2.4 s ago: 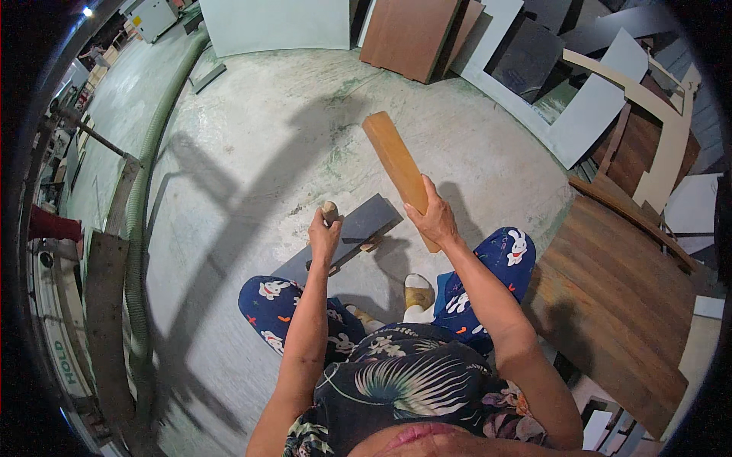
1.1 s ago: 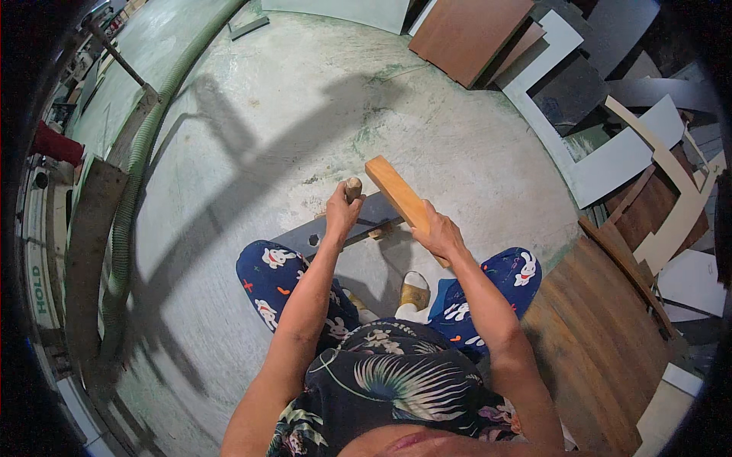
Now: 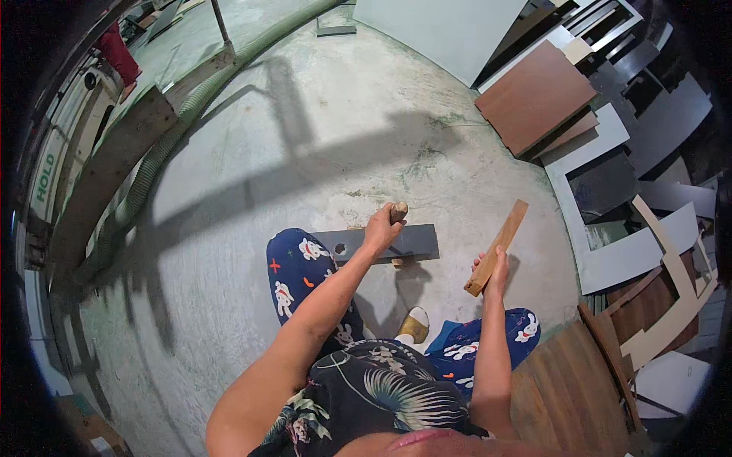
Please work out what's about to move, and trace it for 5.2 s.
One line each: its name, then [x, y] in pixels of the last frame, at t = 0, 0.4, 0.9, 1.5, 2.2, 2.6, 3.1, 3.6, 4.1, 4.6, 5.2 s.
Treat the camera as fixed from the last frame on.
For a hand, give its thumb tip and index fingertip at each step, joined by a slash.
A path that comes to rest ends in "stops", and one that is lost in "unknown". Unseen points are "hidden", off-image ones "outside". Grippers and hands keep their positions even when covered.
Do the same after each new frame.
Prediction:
long wooden block: [498, 247] [498, 241] [502, 215] [432, 247] [448, 225] [480, 217] [446, 223] [460, 221] [455, 224] [455, 257] [423, 251]
wooden-handled chisel: [393, 218] [394, 216] [390, 219] [394, 215] [392, 215] [392, 216] [396, 215] [398, 216] [383, 208] stops
right hand: [500, 247]/[493, 249] [498, 243]/[495, 244] [479, 244]/[514, 231] [438, 275]/[449, 256] [446, 258]/[463, 237] [463, 246]/[487, 230] [447, 258]/[469, 232] [451, 255]/[471, 230] [451, 254]/[468, 235] [450, 271]/[469, 262] [421, 269]/[440, 254]

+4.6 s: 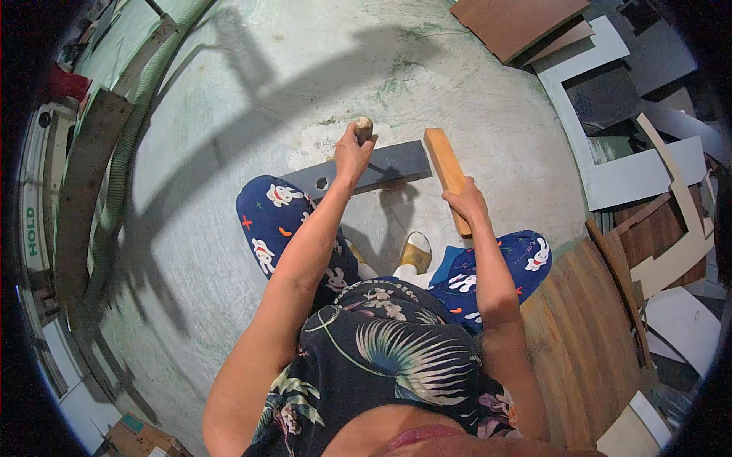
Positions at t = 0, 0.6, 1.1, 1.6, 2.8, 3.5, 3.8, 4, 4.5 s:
long wooden block: [450, 178] [412, 176] [404, 156] [408, 155] [408, 147] [412, 147] [414, 146] [424, 136] [473, 144]
wooden-handled chisel: [361, 135] [360, 134] [340, 136] [343, 137] stops
left hand: [375, 137]/[361, 126] [374, 135]/[361, 125] [354, 137]/[340, 129] [359, 137]/[345, 130] [360, 137]/[349, 127] stops
right hand: [446, 195]/[466, 182] [413, 196]/[432, 177] [393, 168]/[415, 156] [404, 174]/[422, 173] [402, 176]/[423, 158] [408, 179]/[429, 160] [411, 176]/[432, 158] [420, 161]/[439, 147] [461, 154]/[477, 154]

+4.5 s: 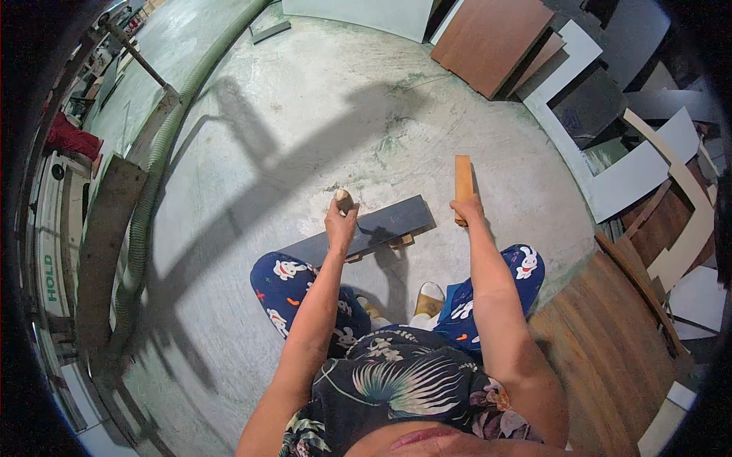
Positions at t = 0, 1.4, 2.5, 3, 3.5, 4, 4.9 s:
long wooden block: [464, 190] [467, 182] [465, 189] [427, 174] [394, 201] stops
right hand: [453, 202]/[470, 199] [456, 197]/[468, 195] [460, 201]/[473, 200] [423, 199]/[439, 182] [402, 230]/[413, 209] stops

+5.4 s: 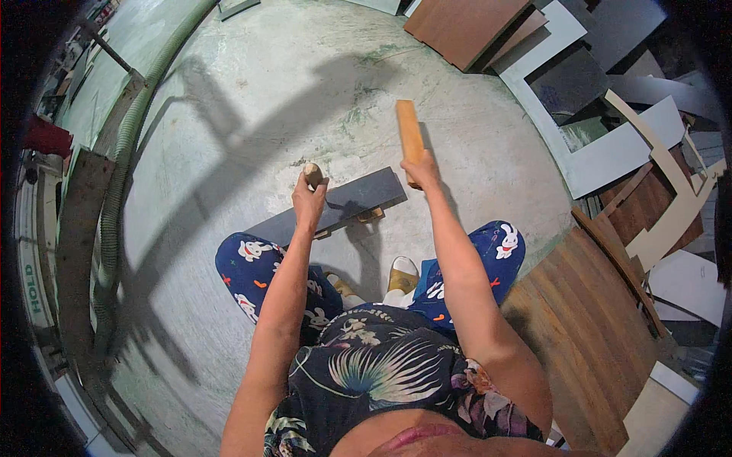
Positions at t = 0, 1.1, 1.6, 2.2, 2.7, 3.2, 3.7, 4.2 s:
long wooden block: [411, 141] [463, 108] [424, 171] [396, 207] [394, 210] [402, 207] [401, 211] [398, 227]
wooden-handled chisel: [312, 178] [328, 175] [354, 186] [363, 193] [359, 191] [360, 190] [359, 188] [346, 179]
left hand: [324, 180]/[313, 174] [340, 178]/[326, 167] [360, 196]/[355, 179] [370, 201]/[365, 187] [366, 196]/[358, 182] [367, 195]/[360, 182] [367, 195]/[359, 182] [353, 185]/[342, 174]
right hand: [399, 163]/[415, 156] [455, 149]/[448, 130] [410, 214]/[420, 195] [380, 246]/[410, 211] [382, 244]/[410, 213] [384, 246]/[419, 214] [389, 238]/[412, 212] [394, 229]/[397, 226]

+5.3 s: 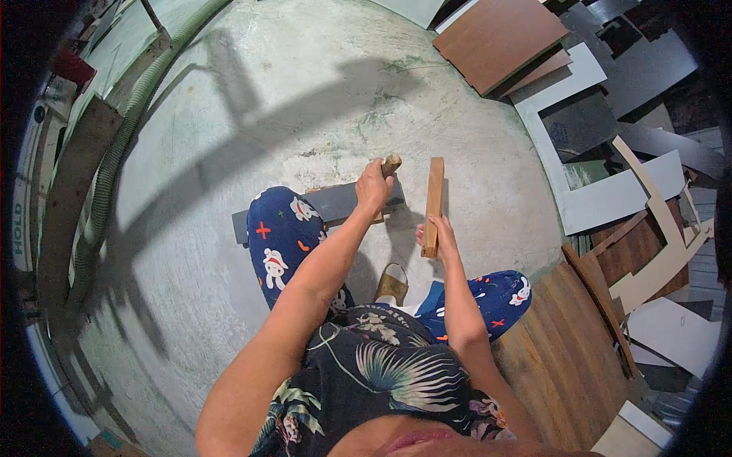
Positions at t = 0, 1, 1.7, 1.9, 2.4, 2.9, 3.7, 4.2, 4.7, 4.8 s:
long wooden block: [433, 207] [431, 216] [433, 210] [432, 212] [432, 211] [441, 199] [448, 212] stops

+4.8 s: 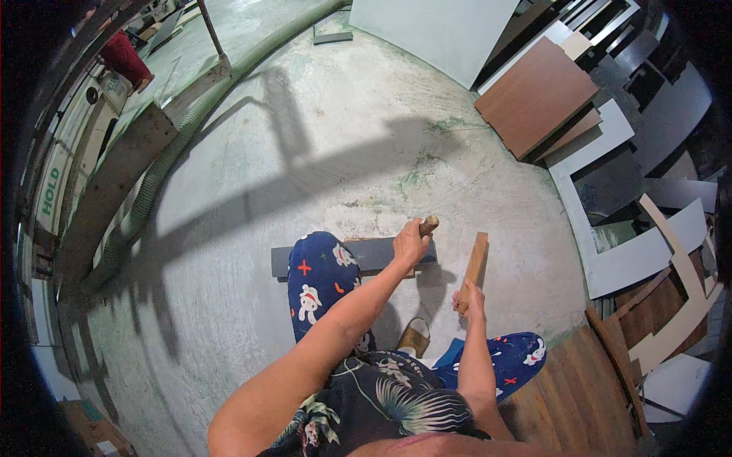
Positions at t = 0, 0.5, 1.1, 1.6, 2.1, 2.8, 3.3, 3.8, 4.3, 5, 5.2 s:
long wooden block: [474, 272] [510, 234] [519, 267] [496, 268] [487, 272] [492, 281] [488, 280] [470, 278] [465, 283] [443, 288] [444, 285]
wooden-handled chisel: [423, 230] [426, 233] [450, 269] [443, 264] [443, 259] [440, 262] [435, 260] [437, 261] [430, 242] [388, 219] [387, 221]
left hand: [427, 237]/[420, 223] [428, 242]/[422, 225] [454, 277]/[455, 264] [448, 270]/[448, 262] [447, 262]/[447, 254] [443, 271]/[444, 258] [440, 270]/[442, 257] [438, 271]/[443, 256] [431, 252]/[434, 236] [396, 228]/[385, 212] [397, 227]/[388, 214]
right hand: [467, 279]/[466, 283] [484, 265]/[494, 259] [482, 291]/[500, 279] [472, 290]/[484, 280] [465, 294]/[483, 282] [468, 303]/[499, 287] [462, 306]/[496, 290] [449, 302]/[477, 285] [458, 289]/[465, 282] [446, 277]/[441, 282] [442, 277]/[440, 281]

